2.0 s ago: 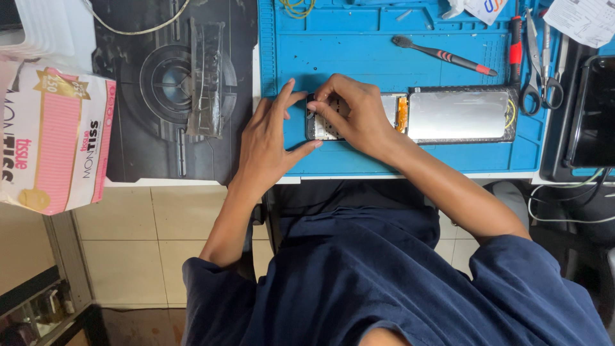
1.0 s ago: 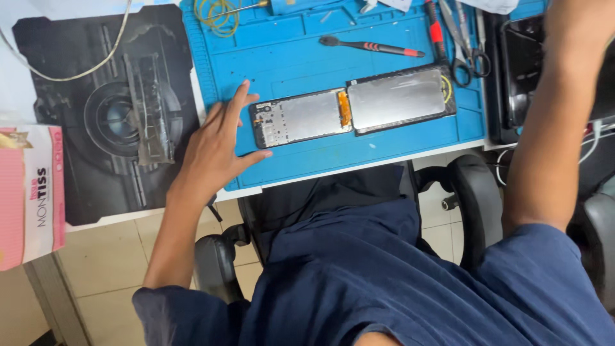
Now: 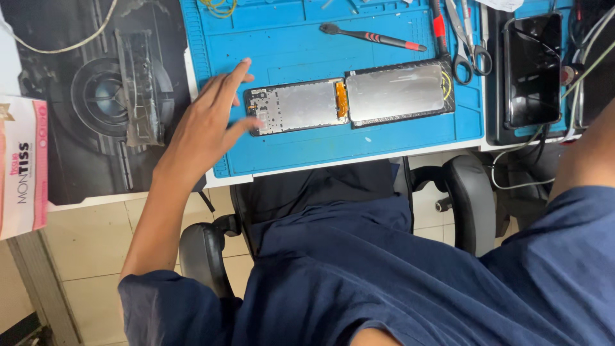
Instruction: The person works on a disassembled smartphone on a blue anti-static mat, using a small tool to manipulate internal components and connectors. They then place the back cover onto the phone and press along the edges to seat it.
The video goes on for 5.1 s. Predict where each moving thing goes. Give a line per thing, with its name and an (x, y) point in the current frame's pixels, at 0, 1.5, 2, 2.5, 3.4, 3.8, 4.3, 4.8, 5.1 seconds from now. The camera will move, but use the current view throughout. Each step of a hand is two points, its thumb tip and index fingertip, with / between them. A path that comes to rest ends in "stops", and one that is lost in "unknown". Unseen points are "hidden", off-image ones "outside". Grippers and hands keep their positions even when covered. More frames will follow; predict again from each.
opened smartphone body with orange flex cable: (297, 107) (299, 139) (320, 152) (306, 147) (311, 147) stops
silver-backed phone display panel: (396, 93) (365, 87) (339, 75) (309, 60) (314, 52) (318, 45) (310, 32) stops
left hand: (261, 130)/(246, 63) (298, 173)/(277, 100) (330, 175)/(289, 111) (322, 166)/(274, 105) (309, 70)/(293, 12) (311, 58)/(307, 21) stops
right hand: (463, 63)/(478, 20) (405, 101)/(372, 49) unknown

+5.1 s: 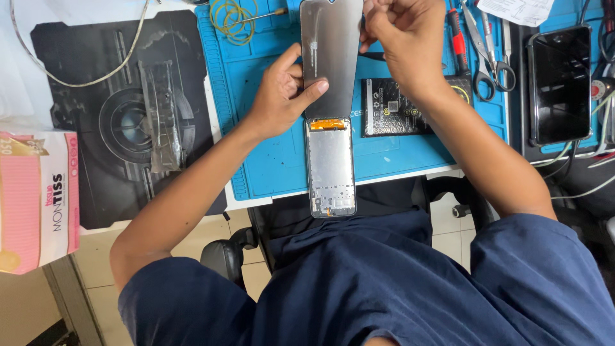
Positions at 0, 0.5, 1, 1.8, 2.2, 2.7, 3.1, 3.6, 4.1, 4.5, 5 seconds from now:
right hand: (369, 6)/(372, 20) (363, 39)/(358, 45) (359, 67)/(355, 72) (356, 100)/(354, 100) (357, 114)/(354, 112) (358, 118)/(354, 115) (356, 117)/(355, 114) (356, 119)/(355, 113) (356, 119)/(355, 114) (354, 120)/(358, 120) (360, 120)/(360, 120)

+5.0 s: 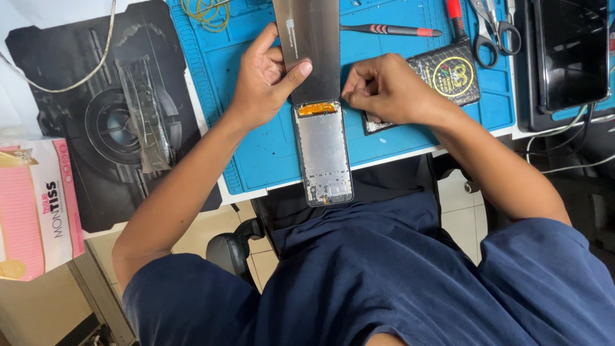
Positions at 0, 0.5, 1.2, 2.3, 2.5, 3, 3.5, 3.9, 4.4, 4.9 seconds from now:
right hand: (350, 100)/(350, 100) (345, 93)/(344, 90) (347, 94)/(345, 92) (345, 88)/(341, 86) (346, 84)/(342, 85) (344, 83)/(342, 86) (343, 89)/(339, 87) (347, 93)/(342, 90) (343, 84)/(345, 86) (369, 13)/(365, 25)

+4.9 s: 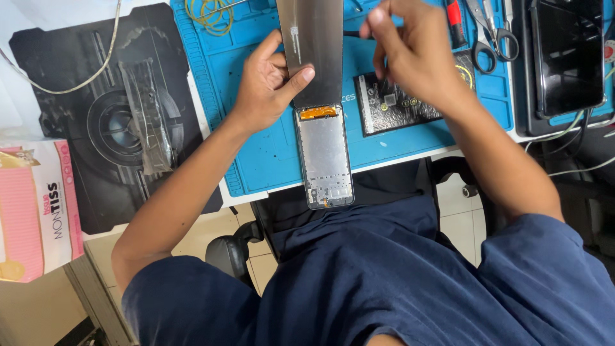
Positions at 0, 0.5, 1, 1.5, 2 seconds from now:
right hand: (372, 18)/(368, 31) outside/(353, 4) outside outside outside/(354, 7)

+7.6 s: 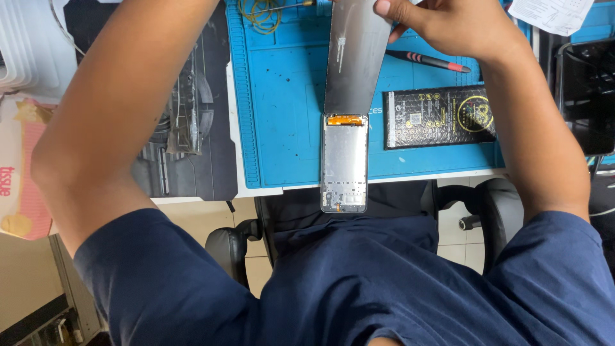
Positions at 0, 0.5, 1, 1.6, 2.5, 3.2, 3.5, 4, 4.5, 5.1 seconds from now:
right hand: (386, 7)/(383, 5) (388, 6)/(383, 2) (392, 8)/(386, 1) (397, 6)/outside (398, 8)/(392, 0) (400, 8)/outside stops

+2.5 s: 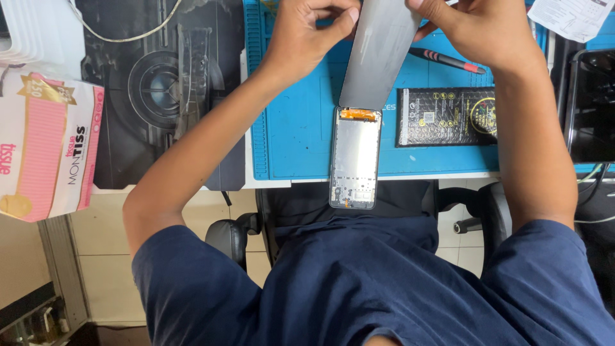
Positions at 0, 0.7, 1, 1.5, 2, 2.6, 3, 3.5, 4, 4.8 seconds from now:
left hand: (356, 16)/(359, 16) (360, 19)/(362, 12) (355, 27)/(363, 9) (353, 43)/(362, 9) (350, 58)/(363, 12) (350, 44)/(356, 43) (349, 45)/(356, 42) (354, 49)/(359, 40) (353, 64)/(361, 39) (355, 44)/(361, 37)
right hand: (420, 1)/outside (421, 1)/outside outside outside (424, 1)/outside (424, 3)/outside (395, 39)/(407, 4) (386, 47)/(388, 25) stops

